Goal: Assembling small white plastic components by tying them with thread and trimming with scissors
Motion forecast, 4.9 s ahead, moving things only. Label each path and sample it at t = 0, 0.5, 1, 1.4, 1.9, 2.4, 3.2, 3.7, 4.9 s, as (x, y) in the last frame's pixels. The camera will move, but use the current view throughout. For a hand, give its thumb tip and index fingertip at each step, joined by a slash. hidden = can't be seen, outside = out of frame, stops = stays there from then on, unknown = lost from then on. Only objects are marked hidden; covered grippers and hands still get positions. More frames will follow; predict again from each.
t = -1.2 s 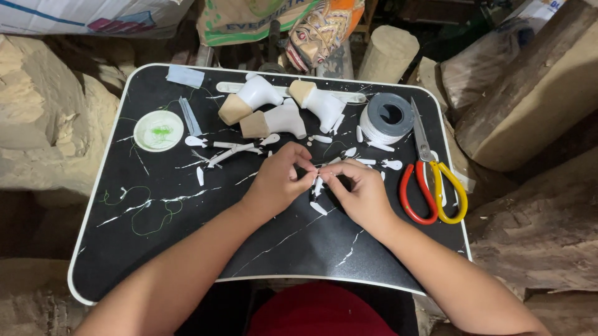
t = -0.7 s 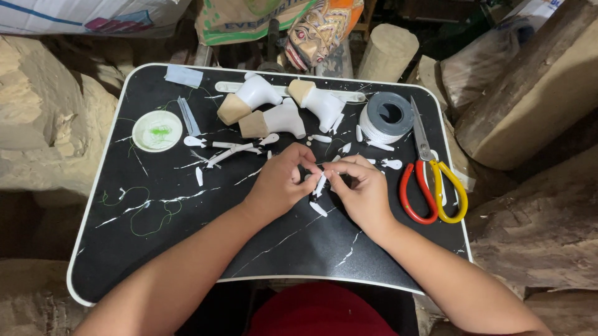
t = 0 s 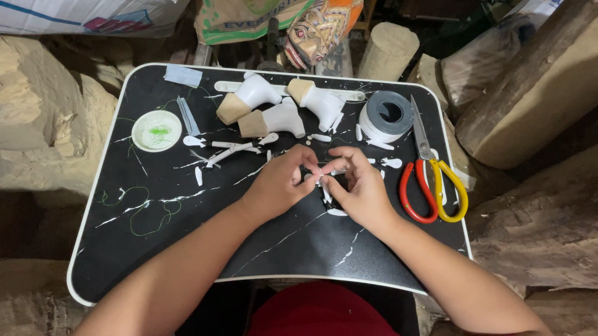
left hand: (314, 177)/(315, 163) (320, 170)/(319, 167) (315, 172)/(315, 175) (315, 174)/(320, 169) (316, 173)/(319, 167) (322, 178)/(318, 180) (317, 172)/(317, 170) (315, 172)/(316, 170) (327, 176)/(325, 168)
right hand: (324, 179)/(328, 153) (325, 179)/(330, 162) (325, 174)/(339, 163) (324, 174)/(329, 177) (327, 175)/(324, 173) (326, 175)/(326, 176) (327, 178)/(329, 171) (331, 169)/(328, 170) (331, 163)/(327, 162)

